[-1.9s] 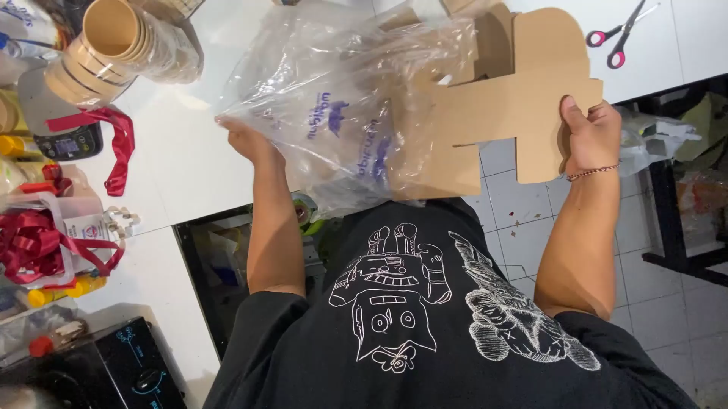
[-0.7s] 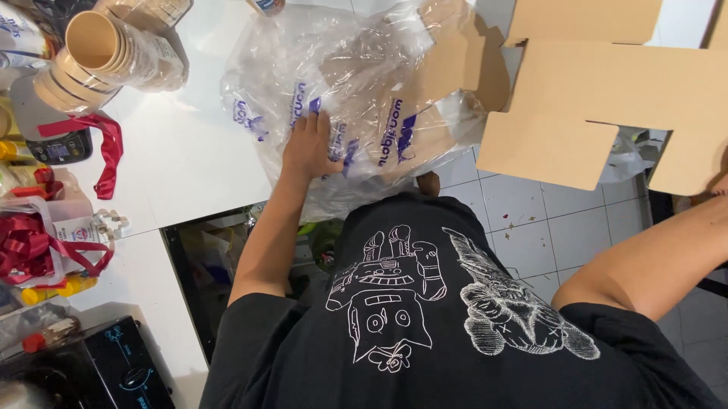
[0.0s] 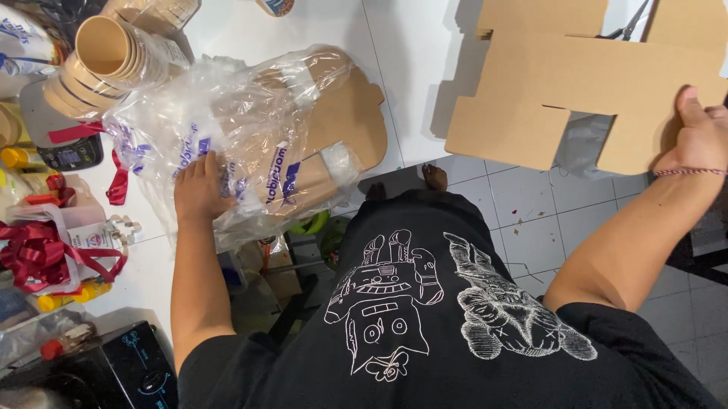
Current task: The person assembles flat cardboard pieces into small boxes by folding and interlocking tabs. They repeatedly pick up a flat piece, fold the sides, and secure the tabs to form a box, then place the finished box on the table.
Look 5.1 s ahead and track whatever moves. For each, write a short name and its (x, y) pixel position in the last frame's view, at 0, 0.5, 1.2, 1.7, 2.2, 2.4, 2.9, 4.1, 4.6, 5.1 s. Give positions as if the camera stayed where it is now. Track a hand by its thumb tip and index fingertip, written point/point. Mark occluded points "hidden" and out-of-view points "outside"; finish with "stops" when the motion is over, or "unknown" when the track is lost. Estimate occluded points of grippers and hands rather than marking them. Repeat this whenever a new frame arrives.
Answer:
clear plastic bag of cardboard blanks: (245, 142) (235, 159) stops
stack of flat cardboard blanks: (586, 74) (492, 50) (510, 31) (603, 38) stops
brown cardboard folding box: hidden hidden hidden (542, 20) (603, 23) (479, 50) (436, 79) (495, 74) (535, 66) (518, 51)
pink and black scissors: (629, 28) (629, 28) (687, 8) (699, 11) stops
left hand: (232, 198)/(211, 154) (406, 151)/(387, 120) (506, 90)/(435, 50) (539, 79)/(461, 43) (536, 106)/(471, 53) (483, 120)/(467, 78) (403, 127)/(402, 119) (432, 80)/(436, 75) (475, 44)/(487, 37) (446, 65)/(457, 61)
right hand: (689, 88)/(688, 86) (587, 50)/(590, 74) (680, 22)/outside (638, 8)/(614, 21) outside (617, 95)/(607, 5) (562, 115)/(554, 41) (574, 176)/(557, 156) (569, 170)/(561, 159) (600, 137)/(578, 129)

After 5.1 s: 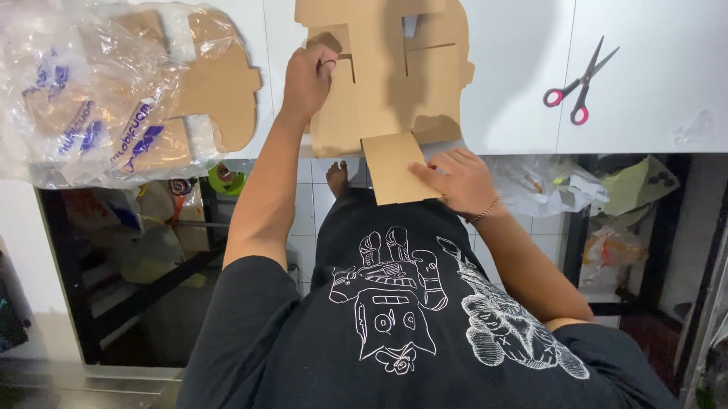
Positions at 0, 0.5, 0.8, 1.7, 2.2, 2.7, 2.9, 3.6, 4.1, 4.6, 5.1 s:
brown cardboard folding box: (381, 74) (353, 90) (354, 91) (351, 79) (351, 80) (354, 63) (357, 61) (354, 54) (348, 61) (350, 54) (350, 50)
left hand: (325, 65)/(335, 64) (312, 149)/(323, 114) (345, 166)/(351, 155) (299, 143)/(284, 125) (308, 127)/(306, 98) (293, 105)/(297, 98) (293, 103)/(299, 98) (290, 85)/(283, 102) (304, 100)/(310, 102) (327, 85)/(311, 95) (331, 85)/(317, 62)
right hand: (427, 180)/(411, 166) (381, 167)/(368, 164) (375, 174)/(365, 168) (426, 134)/(433, 104) (397, 126)/(396, 94) (414, 92)/(423, 98) (416, 88)/(419, 100) (400, 86)/(413, 94) (392, 106)/(374, 90) (371, 76)/(382, 89) (373, 78)/(361, 49)

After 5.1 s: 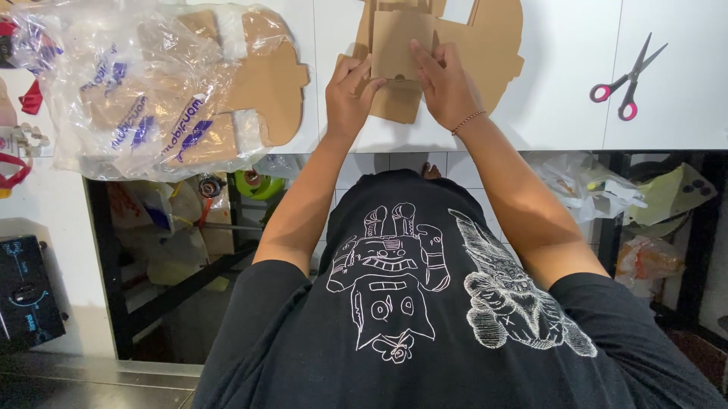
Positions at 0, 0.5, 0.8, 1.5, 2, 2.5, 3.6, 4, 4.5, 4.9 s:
brown cardboard folding box: (404, 43) (403, 40) (400, 36) (402, 36) (407, 31) (404, 32) (413, 69) (412, 71) (417, 98) (420, 119)
left hand: (382, 79)/(373, 54) (384, 80)/(374, 56) (379, 79)/(380, 62) (381, 93)/(355, 64) (430, 99)/(370, 75) (423, 87)/(377, 70) (383, 89)/(387, 46) (389, 82)/(403, 70) (390, 86)/(395, 85) (398, 120)/(400, 105)
right hand: (424, 71)/(415, 42) (414, 78)/(393, 62) (412, 98)/(406, 26) (422, 85)/(417, 96) (401, 103)/(409, 103) (401, 100)/(405, 104) (445, 86)/(431, 51) (438, 71)/(418, 68) (438, 86)/(437, 89) (454, 100)/(447, 110)

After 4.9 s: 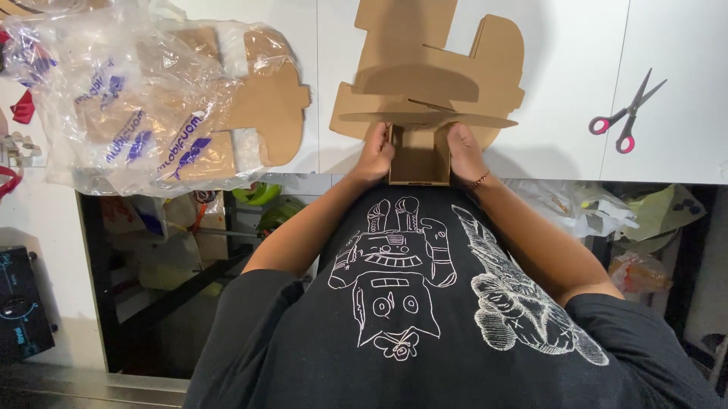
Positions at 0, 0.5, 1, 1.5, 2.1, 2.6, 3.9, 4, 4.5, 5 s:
brown cardboard folding box: (420, 142) (421, 151) (421, 156) (419, 153) (419, 152) (422, 141) (484, 135) (537, 107) outside outside
left hand: (398, 145)/(401, 128) (389, 124)/(394, 141) (404, 136)/(412, 136) (388, 121)/(394, 108) (390, 113)/(392, 110) (392, 118)/(397, 103) (455, 129)/(458, 108) (467, 113)/(469, 90) (421, 110)/(422, 106) (414, 102)/(418, 105)
right hand: (455, 124)/(447, 133) (485, 122)/(448, 149) (452, 134)/(448, 149) (486, 123)/(460, 133) (460, 122)/(454, 118) (454, 130)/(473, 125) (484, 173)/(511, 122) (540, 144)/(571, 89) outside outside

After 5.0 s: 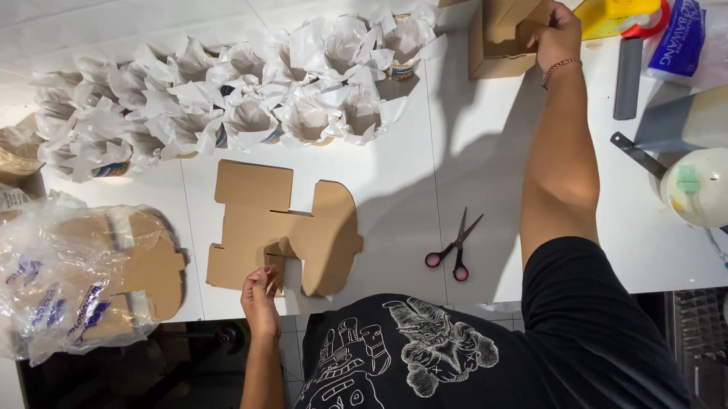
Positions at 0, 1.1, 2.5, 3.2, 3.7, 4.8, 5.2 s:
brown cardboard folding box: (506, 36) hidden hidden hidden hidden (453, 128) (453, 128)
brown cardboard folding box: (281, 229) (299, 222) (238, 239) (272, 234) (297, 252) (298, 217) (291, 219)
left hand: (261, 275)/(268, 273) (255, 248)/(214, 234) (187, 305)/(191, 302) (215, 298)/(198, 276) (255, 306)/(250, 294) (291, 288)/(276, 280) (265, 288)/(268, 297)
right hand: (531, 45)/(530, 15) (334, 267)/(365, 241) (299, 301)/(317, 263) (339, 323)/(342, 313) (326, 267)/(324, 251) (353, 219)/(327, 217) (333, 216)/(336, 217)

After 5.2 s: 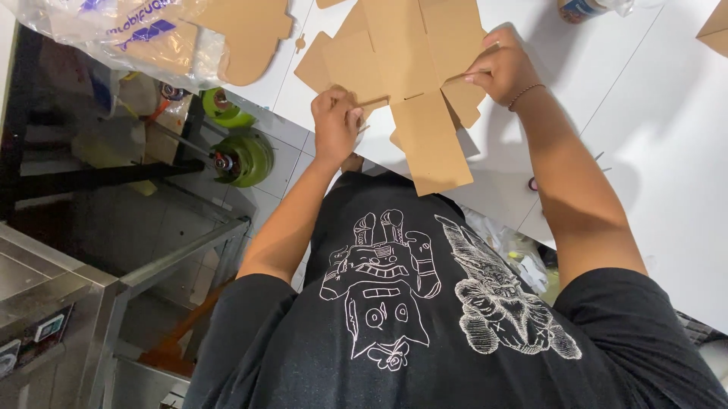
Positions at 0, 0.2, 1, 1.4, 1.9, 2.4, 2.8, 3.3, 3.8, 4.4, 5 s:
brown cardboard folding box: (404, 59) (398, 60) (407, 71) (407, 65) (403, 50) (412, 47) (405, 45) stops
left hand: (354, 108)/(352, 119) (355, 102)/(346, 112) (394, 92)/(396, 98) (406, 134)/(400, 100) (398, 97)/(390, 75) (398, 95)/(389, 97) (405, 93)/(377, 77) (400, 80)/(389, 55) (403, 84)/(395, 58) (409, 93)/(407, 56) (404, 100)/(408, 72)
right hand: (469, 75)/(467, 80) (457, 79)/(465, 75) (430, 77)/(434, 81) (425, 79)/(428, 78) (453, 75)/(454, 87) (437, 89)/(436, 64) (437, 85)/(436, 72) (435, 82)/(425, 59) (431, 89)/(440, 23) (426, 90)/(439, 31) (419, 91)/(432, 62)

